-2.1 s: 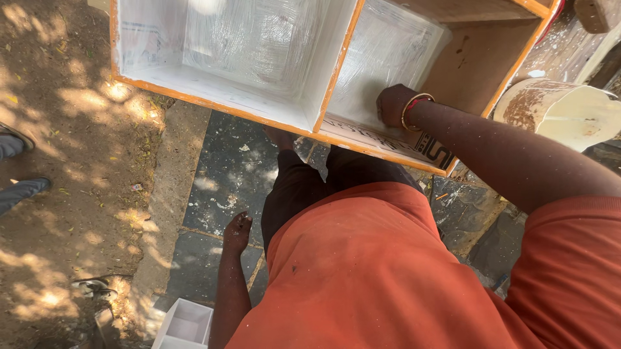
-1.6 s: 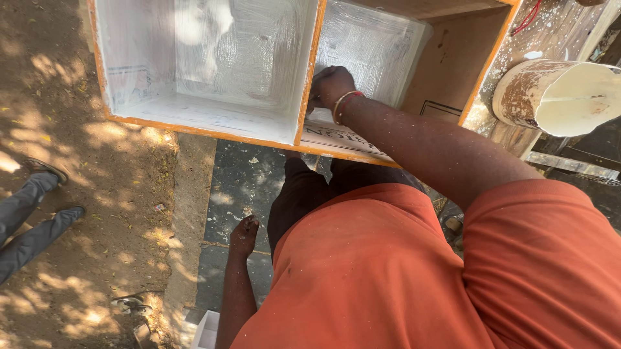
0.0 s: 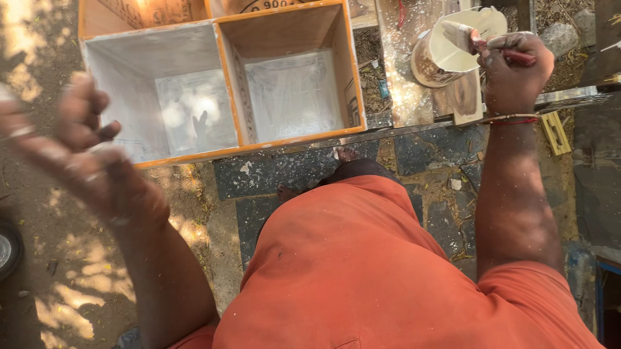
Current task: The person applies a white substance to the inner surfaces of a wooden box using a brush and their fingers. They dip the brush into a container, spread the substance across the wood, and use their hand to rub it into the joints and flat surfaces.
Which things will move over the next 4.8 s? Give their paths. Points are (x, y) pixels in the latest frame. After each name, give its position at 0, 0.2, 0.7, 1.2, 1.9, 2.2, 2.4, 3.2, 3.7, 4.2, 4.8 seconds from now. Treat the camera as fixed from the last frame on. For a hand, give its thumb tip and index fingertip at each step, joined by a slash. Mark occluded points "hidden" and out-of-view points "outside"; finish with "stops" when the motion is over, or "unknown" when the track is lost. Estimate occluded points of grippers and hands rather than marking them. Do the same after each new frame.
red-handled paintbrush: (482, 46) (461, 57) (423, 75) (441, 75) (471, 75) (455, 107) (464, 104) (311, 41) (304, 80) (311, 72) (319, 60)
left hand: (159, 132)/(84, 117) (219, 150)/(175, 131) (217, 159)/(178, 153) (230, 146)/(195, 139) (213, 182)/(172, 179) (208, 184)/(163, 177) (213, 182)/(168, 174) (242, 176)/(208, 166) (238, 182)/(211, 173) (231, 182)/(210, 176) (236, 184)/(214, 175)
right hand: (484, 51)/(492, 47) (454, 59)/(458, 55) (418, 81)/(428, 79) (470, 101)/(475, 97) (494, 78)/(493, 74) (483, 107)/(478, 104) (492, 108)/(485, 105) (314, 35)/(311, 36) (309, 78)/(312, 76) (308, 85)/(312, 80) (310, 57)/(316, 55)

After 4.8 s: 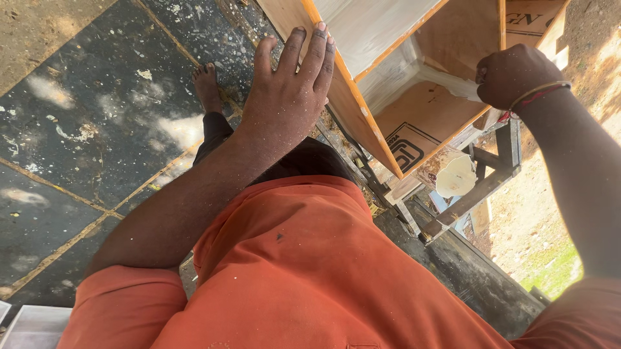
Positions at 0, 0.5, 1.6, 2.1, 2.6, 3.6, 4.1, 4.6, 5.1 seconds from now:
red-handled paintbrush: (477, 90) (447, 107) (441, 123) (459, 85) (426, 139) (425, 151) (397, 104) (414, 141) (400, 137)
left hand: (315, 83)/(322, 43) (315, 80)/(322, 42) (315, 84)/(331, 45) (317, 79)/(333, 45) (328, 82)/(338, 44) (328, 90)/(337, 60) (374, 95)/(402, 51) (383, 84)/(410, 55) (374, 69)/(414, 52)
right hand: (483, 79)/(480, 81) (452, 99)/(463, 102) (431, 114)/(439, 116) (448, 94)/(458, 95) (429, 132)/(434, 137) (433, 140)/(437, 140) (398, 101)/(399, 112) (408, 125)/(414, 130) (368, 101)/(369, 100)

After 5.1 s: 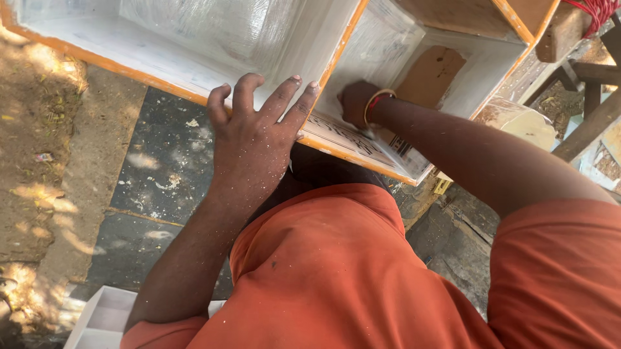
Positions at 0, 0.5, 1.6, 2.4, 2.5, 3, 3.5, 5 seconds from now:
red-handled paintbrush: (386, 139) (377, 137) (504, 148) (503, 145) (516, 158) (498, 182) (560, 195) (367, 146)
left hand: (275, 124)/(305, 92) (286, 122)/(318, 92) (294, 129)/(342, 48) (299, 107)/(361, 20) (304, 110)/(366, 24) (334, 109)/(394, 21) (333, 92)/(382, 22) unknown
right hand: (343, 111)/(347, 108) (360, 124)/(364, 119) (507, 149)/(509, 144) (505, 144)/(510, 144) (524, 161)/(528, 161) (503, 198)/(505, 189) (594, 216)/(581, 213) (365, 132)/(374, 134)

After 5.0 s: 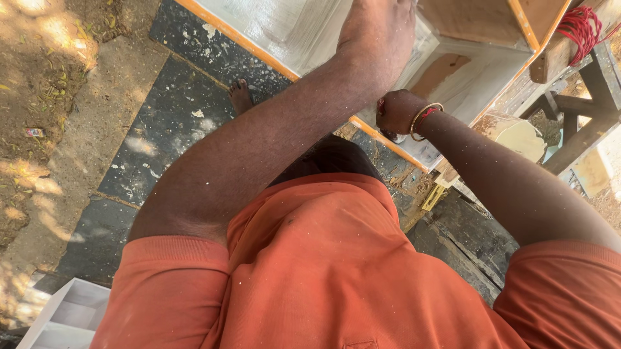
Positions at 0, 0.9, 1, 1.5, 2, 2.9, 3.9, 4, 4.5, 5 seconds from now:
right hand: (388, 114)/(394, 119) (401, 59)/(414, 60) (407, 49)/(423, 50) (382, 66)/(393, 68) (367, 95)/(375, 97) (394, 30)/(403, 29) (375, 70)/(378, 69) (359, 92)/(362, 89) (383, 39)/(386, 37) (391, 56)/(388, 61)

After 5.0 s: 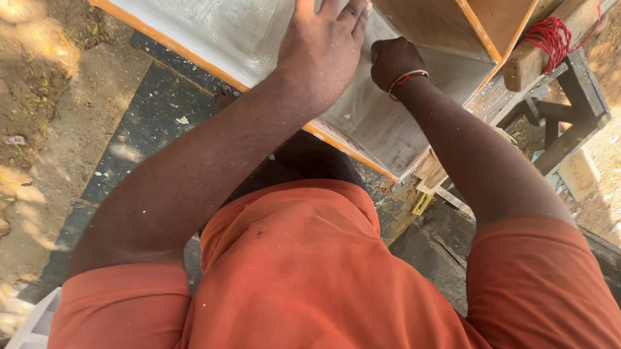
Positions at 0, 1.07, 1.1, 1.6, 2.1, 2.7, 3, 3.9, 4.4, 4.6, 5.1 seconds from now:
red-handled paintbrush: hidden hidden hidden hidden (571, 181) (477, 143) (477, 149) (497, 194) (467, 190) (460, 186) (459, 189)
left hand: (327, 54)/outside (338, 46)/(377, 15) (337, 48)/(376, 16) (347, 49)/(386, 17) (352, 96)/(401, 14) (335, 87)/(393, 18) (333, 81)/(392, 13) (336, 79)/(400, 10) (346, 89)/(411, 18) (344, 83)/(401, 15) (360, 91)/(404, 42)
right hand: (375, 67)/(372, 71) (353, 113)/(348, 114) (357, 106)/(351, 105) (361, 99)/(354, 109) (561, 182)/(571, 182) (474, 146)/(476, 144) (475, 154)/(478, 150) (500, 204)/(503, 203) (474, 207)/(468, 202) (465, 205)/(460, 199) (460, 194)/(463, 185)

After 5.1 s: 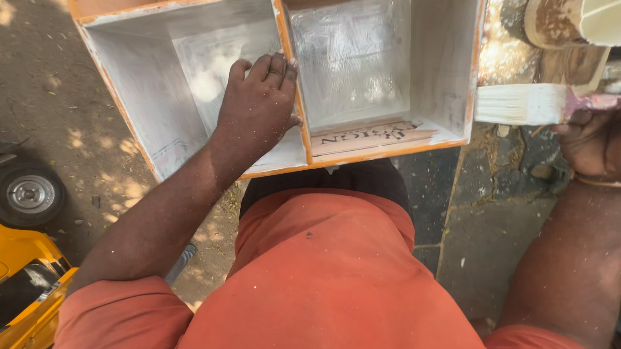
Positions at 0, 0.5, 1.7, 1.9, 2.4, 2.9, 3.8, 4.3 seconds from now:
red-handled paintbrush: (570, 104) (371, 96) (325, 92) (332, 96) (355, 118) (354, 113) (361, 84) (405, 111)
left hand: (290, 122)/(284, 64) (276, 93)/(288, 55) (283, 93)/(298, 62) (284, 94)/(299, 62) (281, 92)/(295, 64) stops
right hand: (574, 110)/(578, 92) (374, 71)/(376, 80) (323, 68)/(330, 76) (332, 78)/(334, 85) (359, 99)/(357, 106) (352, 123)/(345, 124) (365, 68)/(370, 77) (408, 89)/(418, 98)

